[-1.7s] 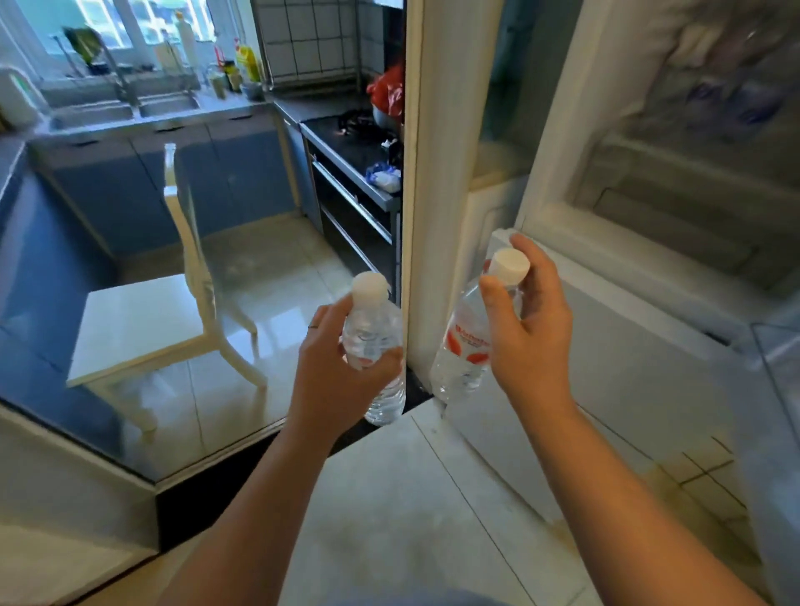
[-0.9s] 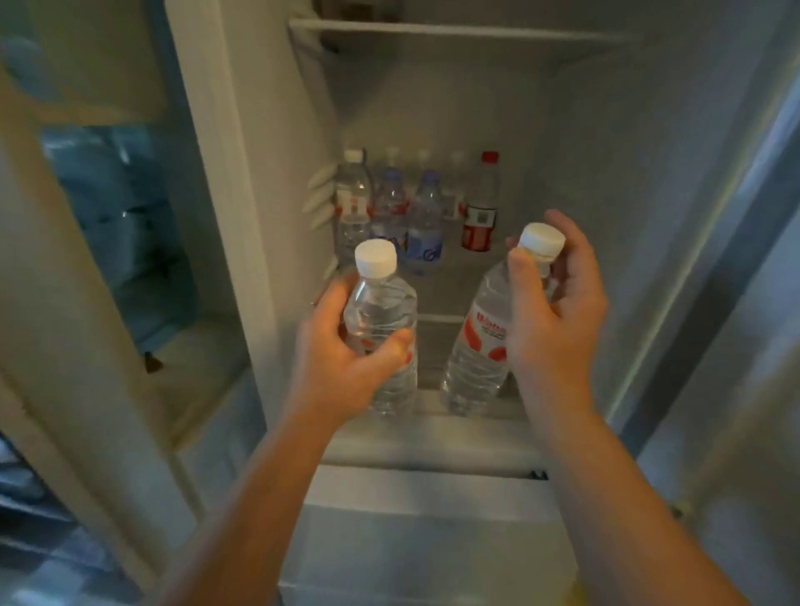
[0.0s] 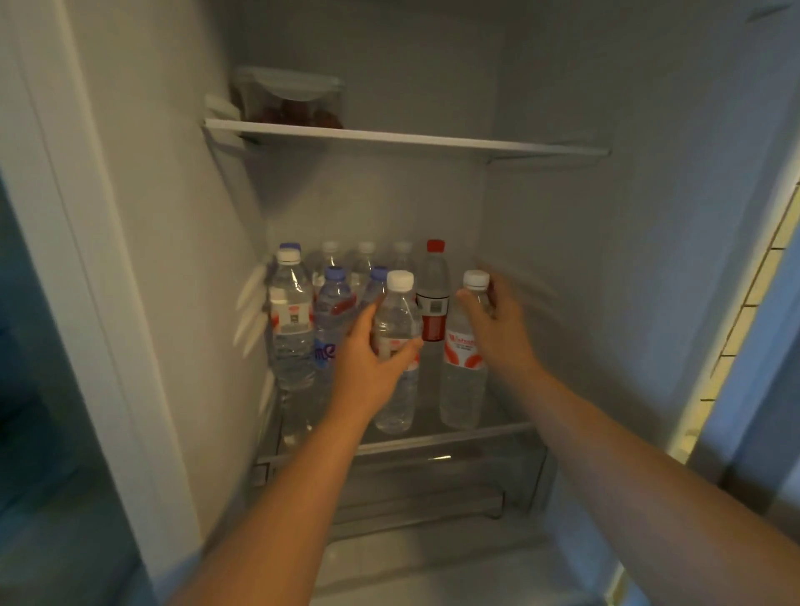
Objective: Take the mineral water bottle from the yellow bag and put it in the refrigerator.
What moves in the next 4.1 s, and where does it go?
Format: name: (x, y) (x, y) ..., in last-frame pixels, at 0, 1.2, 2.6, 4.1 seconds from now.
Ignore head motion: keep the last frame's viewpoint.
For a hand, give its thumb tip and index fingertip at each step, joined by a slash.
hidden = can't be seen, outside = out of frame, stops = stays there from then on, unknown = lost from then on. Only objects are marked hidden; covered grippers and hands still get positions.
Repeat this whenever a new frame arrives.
clear water bottle with white cap and red-white label: (398, 354) (422, 312) (427, 315) hidden
clear water bottle with white cap and red-white label: (466, 352) (456, 313) (464, 314) hidden
left hand: (420, 341)/(392, 299) (423, 369)/(414, 372) (400, 536)/(373, 477) unknown
right hand: (462, 291)/(463, 277) (444, 368)/(448, 363) (438, 518)/(465, 460) unknown

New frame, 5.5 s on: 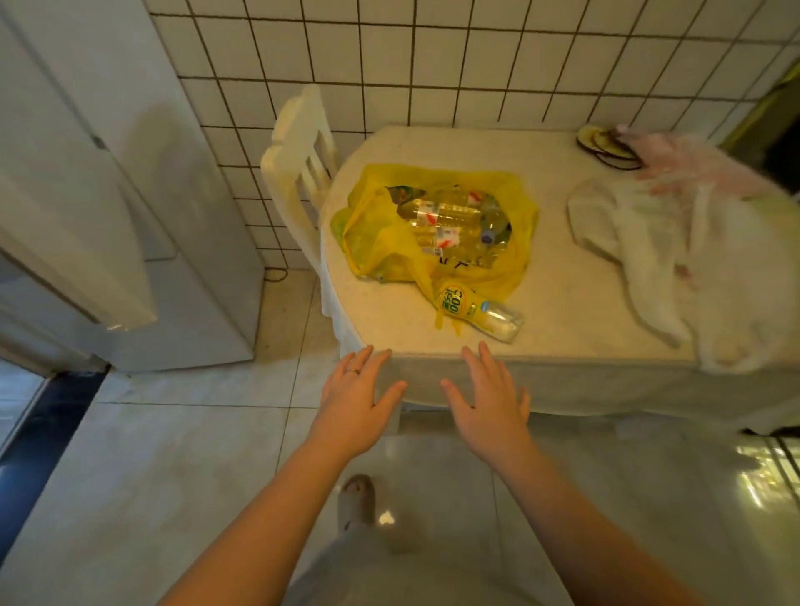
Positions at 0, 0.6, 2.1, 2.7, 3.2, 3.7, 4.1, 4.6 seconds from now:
clear water bottle with white cap and red-white label: (448, 237) (448, 237) (461, 198) (427, 183) (420, 259) (293, 389) outside outside
yellow-labelled drink bottle with yellow cap: (475, 310) (470, 292) (531, 202) (526, 187) (498, 230) (365, 320) (54, 504) outside
left hand: (401, 379)/(387, 347) (443, 247)/(443, 235) (462, 210)/(449, 198) (445, 188)/(411, 188) (421, 272)/(391, 250) (256, 372)/(238, 359) outside outside
right hand: (445, 378)/(464, 345) (476, 315)/(479, 287) (520, 214)/(519, 215) (517, 195)/(498, 212) (494, 253)/(475, 244) (371, 345)/(350, 326) (51, 546)/(77, 498) outside

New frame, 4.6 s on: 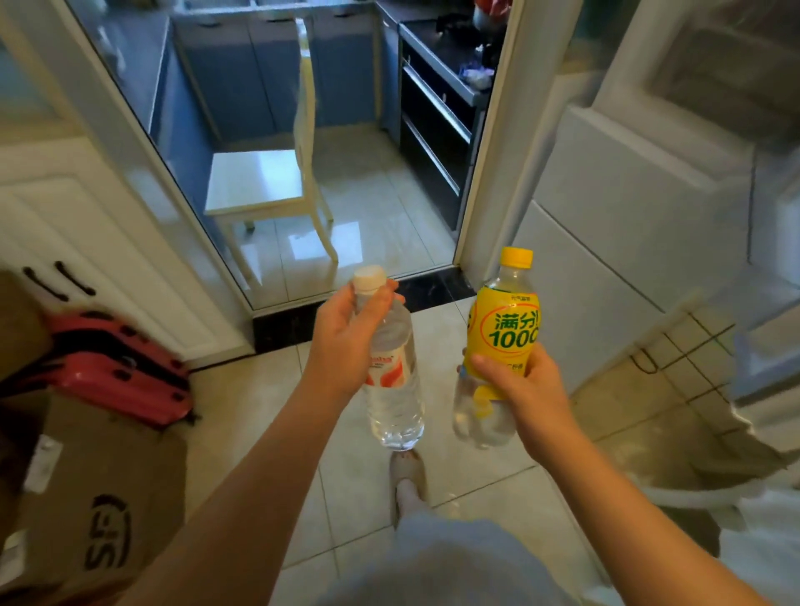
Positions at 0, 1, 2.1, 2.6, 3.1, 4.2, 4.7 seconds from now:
clear water bottle with white cap and red-white label: (389, 362) (571, 82) outside outside outside outside outside
yellow-labelled drink bottle with yellow cap: (498, 347) (636, 105) outside outside outside outside outside
left hand: (382, 290)/(394, 287) (592, 40)/(594, 52) outside outside (768, 14)/outside outside (706, 53)/(716, 27)
right hand: (473, 362)/(478, 341) (605, 125)/(628, 121) outside outside (783, 35)/outside (766, 4)/outside (718, 66)/(760, 48)

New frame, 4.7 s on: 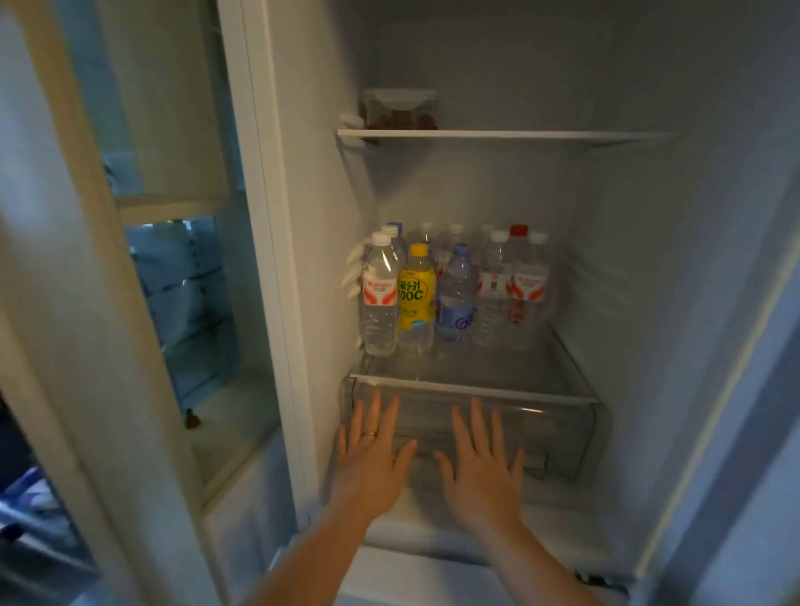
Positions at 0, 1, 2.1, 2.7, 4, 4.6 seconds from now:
left hand: (411, 437)/(391, 395) outside unknown
right hand: (438, 448)/(456, 407) outside unknown

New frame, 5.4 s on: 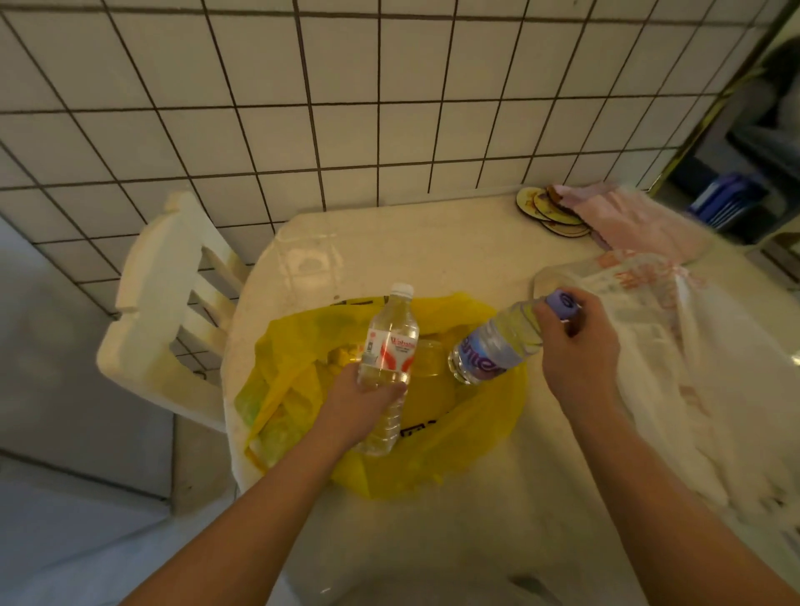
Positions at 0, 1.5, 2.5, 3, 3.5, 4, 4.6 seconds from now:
clear water bottle with white cap and red-white label: (388, 367) outside hidden hidden hidden outside outside
water bottle with blue cap and blue-purple label: (510, 340) outside hidden hidden hidden hidden outside
left hand: (402, 382)/(385, 367) outside unknown
right hand: (539, 304)/(550, 297) outside unknown

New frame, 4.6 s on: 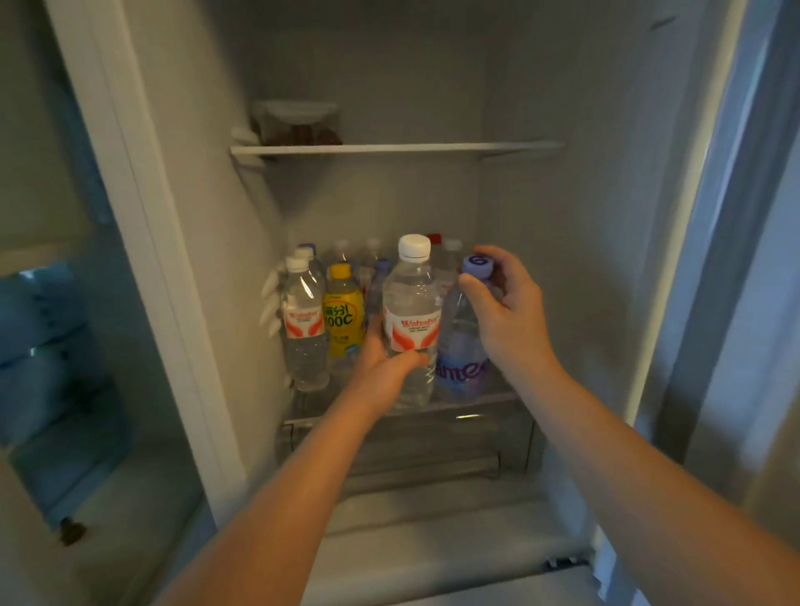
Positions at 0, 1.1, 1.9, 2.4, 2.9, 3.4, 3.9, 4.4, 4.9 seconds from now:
clear water bottle with white cap and red-white label: (411, 325) (397, 327) (383, 312) (387, 308) (387, 308) (387, 308) (387, 308) hidden hidden
water bottle with blue cap and blue-purple label: (465, 332) (439, 335) (420, 321) (423, 315) (423, 315) (423, 315) (423, 315) hidden hidden
left hand: (428, 356)/(407, 312) (412, 384)/(383, 356) (386, 357)/(380, 370) (403, 431)/(383, 397) (416, 571)/(372, 516) outside unknown
right hand: (464, 277)/(471, 251) (430, 387)/(435, 357) (412, 356)/(438, 348) (433, 445)/(449, 401) (452, 565)/(463, 500) outside unknown

